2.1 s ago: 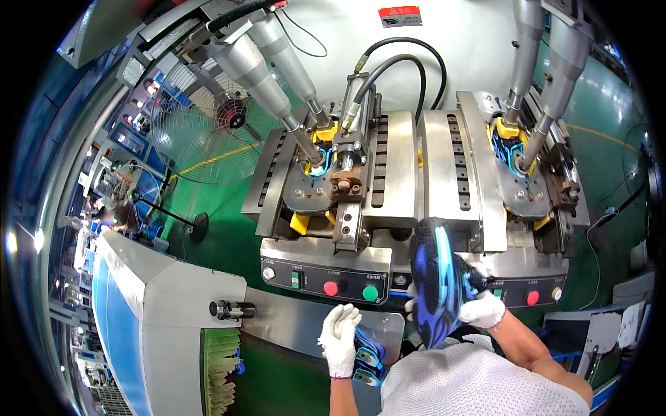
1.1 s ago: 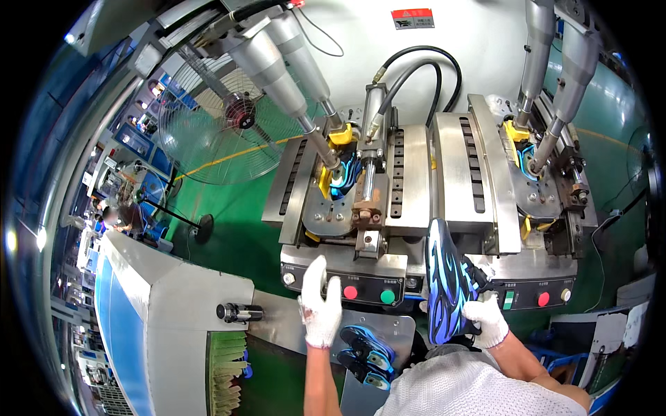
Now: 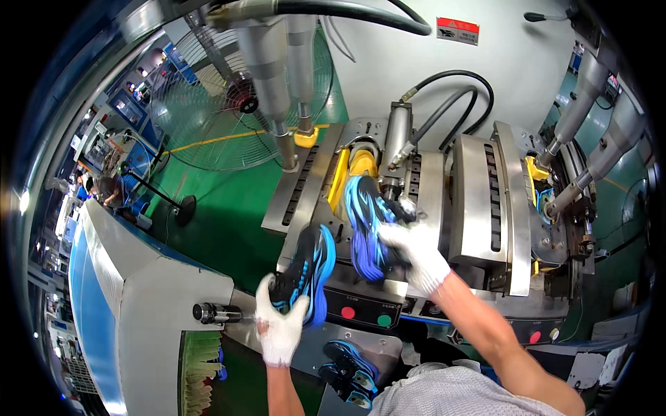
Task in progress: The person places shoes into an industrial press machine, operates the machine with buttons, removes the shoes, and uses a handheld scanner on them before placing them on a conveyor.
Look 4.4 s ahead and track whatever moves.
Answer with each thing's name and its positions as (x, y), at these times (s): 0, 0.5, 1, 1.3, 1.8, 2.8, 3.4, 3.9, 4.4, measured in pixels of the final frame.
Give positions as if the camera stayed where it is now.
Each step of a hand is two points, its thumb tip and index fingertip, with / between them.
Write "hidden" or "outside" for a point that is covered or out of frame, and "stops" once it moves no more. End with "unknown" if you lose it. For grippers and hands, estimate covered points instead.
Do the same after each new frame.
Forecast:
black and blue sneaker: (369, 227) (377, 173) (354, 173) stops
black and blue sneaker: (309, 275) (313, 407) (328, 414) outside outside hidden hidden hidden hidden
left hand: (308, 298)/(275, 277) outside (360, 404)/(344, 413) (356, 412)/(343, 415) outside outside/(585, 396) (484, 402)/(482, 394) (269, 395)/(262, 385) (245, 366)/(233, 360)
right hand: (385, 232)/(384, 225) (361, 177)/(365, 176) (365, 289)/(364, 252) (372, 350)/(351, 326) (350, 394)/(356, 372) unknown

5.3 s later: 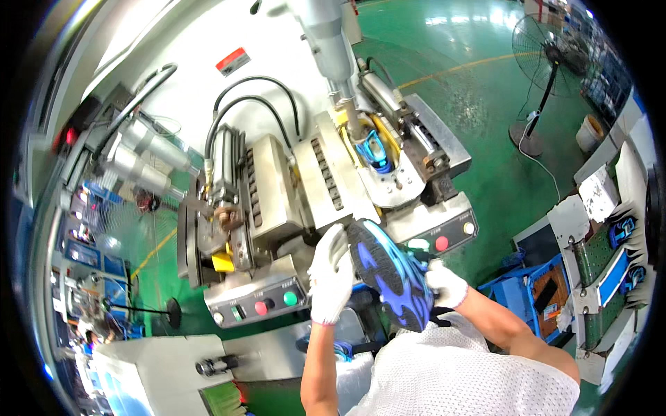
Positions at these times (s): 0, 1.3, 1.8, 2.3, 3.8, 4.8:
black and blue sneaker: (341, 350) (341, 350) (341, 350) (322, 346) (623, 281) hidden
black and blue sneaker: (374, 152) (336, 369) (349, 389) (343, 407) (610, 236) hidden
black and blue sneaker: (390, 276) (370, 151) (370, 131) stops
left hand: (354, 254)/(338, 229) (338, 386)/(314, 387) (362, 390)/(348, 402) (351, 407)/outside (594, 257)/(592, 225) (248, 408)/(237, 407)
right hand: (421, 283)/(392, 269) (368, 149)/(374, 145) (367, 271)/(358, 244) (348, 356)/(343, 330) (603, 291)/(615, 299) (479, 317)/(483, 307)

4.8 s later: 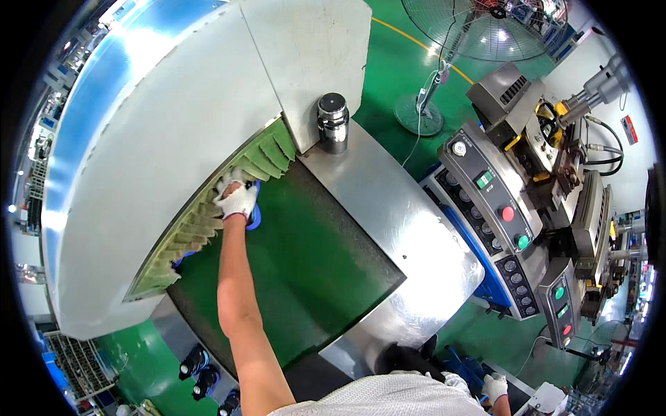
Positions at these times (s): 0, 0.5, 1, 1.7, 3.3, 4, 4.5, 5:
black and blue sneaker: (548, 125) (548, 125) (548, 125) (523, 123) (413, 277) (410, 296) stops
black and blue sneaker: (248, 205) (326, 291) (518, 292) (580, 272) (558, 136) hidden hidden hidden
black and blue sneaker: (185, 257) (185, 257) (185, 257) (185, 257) (185, 257) (181, 260) (265, 312) (516, 342)
left hand: (249, 191)/(238, 173) (335, 290)/(318, 284) (541, 253)/(548, 216) (530, 123)/(519, 100) (427, 292)/(406, 283) (173, 258)/(165, 259) (265, 308)/(258, 304) (535, 328)/(549, 321)
right hand: (485, 376)/(487, 373) (437, 336)/(445, 318) (506, 320)/(496, 300) (571, 300)/(568, 283) (520, 198)/(538, 176) (505, 313)/(518, 293) (433, 344)/(446, 319) (483, 337)/(486, 313)

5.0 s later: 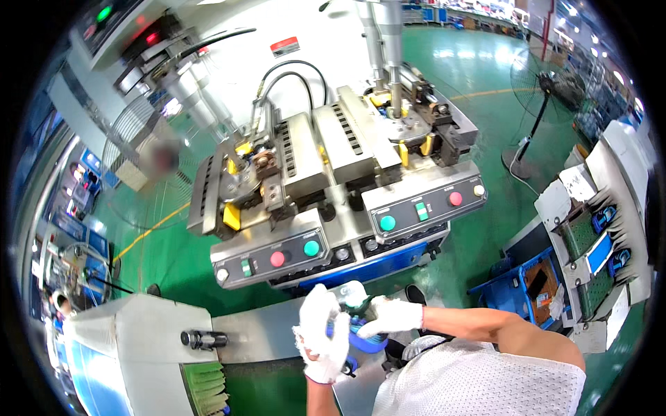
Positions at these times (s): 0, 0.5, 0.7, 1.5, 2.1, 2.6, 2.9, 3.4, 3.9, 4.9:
black and blue sneaker: (393, 111) (393, 111) (393, 111) (393, 111) (388, 137) (395, 141) (370, 290) (334, 387) (339, 369) (339, 369)
black and blue sneaker: (359, 328) (447, 155) (476, 159) (483, 144) (499, 169) (443, 119) (393, 128) (376, 133) hidden hidden
black and blue sneaker: hidden hidden hidden hidden hidden hidden (227, 406) (227, 406) (227, 406) (313, 380)
left hand: (337, 318)/(334, 304) (441, 225)/(450, 203) (447, 210)/(453, 189) (464, 189)/(464, 173) (389, 141)/(369, 135) (391, 167)/(373, 155) (377, 317)/(353, 311) (354, 383)/(338, 394) (307, 373)/(296, 373) (305, 390)/(295, 390)
right hand: (363, 337)/(365, 312) (469, 223)/(457, 206) (478, 205)/(469, 189) (484, 201)/(476, 182) (493, 216)/(489, 206) (447, 151)/(445, 152) (390, 136)/(395, 132) (381, 145)/(384, 127) (368, 291)/(355, 261) (334, 361)/(333, 344)

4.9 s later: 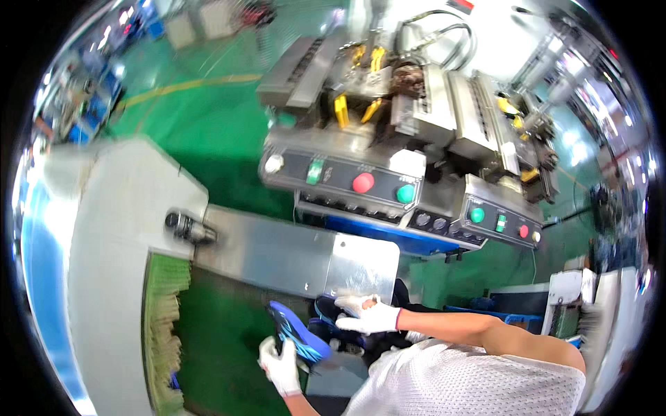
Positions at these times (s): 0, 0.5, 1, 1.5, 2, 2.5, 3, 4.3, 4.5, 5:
black and blue sneaker: (325, 331) (325, 331) (325, 331) (332, 335) (339, 339) (328, 341) stops
black and blue sneaker: hidden (409, 53) (409, 53) (409, 53) (409, 53) (409, 53) (360, 85) (299, 396) (313, 393) (324, 376)
black and blue sneaker: (298, 333) (406, 242) (464, 187) (439, 212) (458, 203) (472, 182) (475, 191) (329, 103) (365, 84) (358, 88)
left hand: (290, 343)/(273, 337) (360, 222)/(345, 202) (373, 207)/(360, 187) (338, 296)/(319, 290) (330, 305)/(320, 303) (365, 122)/(364, 107) (351, 92)/(348, 78) (312, 403)/(295, 414) (312, 393)/(296, 400) (342, 369)/(324, 388)
right hand: (342, 324)/(342, 303) (438, 244)/(407, 236) (483, 205)/(451, 194) (456, 226)/(434, 221) (474, 218)/(443, 211) (481, 204)/(462, 191) (481, 212)/(468, 204) (339, 94)/(342, 93) (358, 84)/(357, 80) (388, 228)/(376, 195)

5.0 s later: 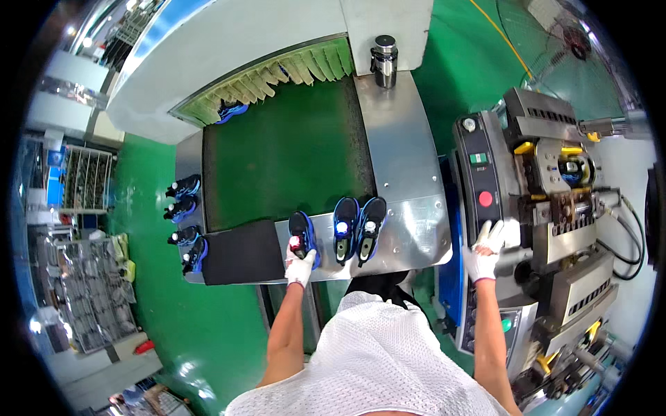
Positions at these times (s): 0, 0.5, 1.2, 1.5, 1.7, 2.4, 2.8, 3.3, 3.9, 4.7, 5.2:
black and blue sneaker: (303, 238) (321, 228) (312, 229) stops
black and blue sneaker: (581, 339) (581, 339) (581, 339) (581, 339) (581, 339) (581, 339) (581, 339) (558, 326) (432, 284) (384, 244) (391, 239)
black and blue sneaker: (231, 111) (231, 111) (235, 112) (243, 127) (262, 159) (529, 376) outside outside (563, 311) (571, 323) hidden
left hand: (313, 254)/(287, 244) (328, 256)/(315, 230) (228, 118)/(224, 119) (231, 136)/(231, 134) (253, 159)/(253, 156) (480, 374)/(499, 382) (551, 339)/(564, 321) (567, 314)/(569, 301) (415, 288)/(415, 257) (356, 258)/(348, 238) (370, 249)/(358, 222)
right hand: (465, 248)/(491, 224) (378, 233)/(394, 234) (349, 203)/(367, 193) (250, 88)/(227, 99) (293, 179)/(235, 135) (477, 351)/(505, 351) outside/(475, 410) (466, 413)/(469, 400) (562, 305)/(564, 306) (478, 304)/(498, 291) (377, 253)/(402, 250)

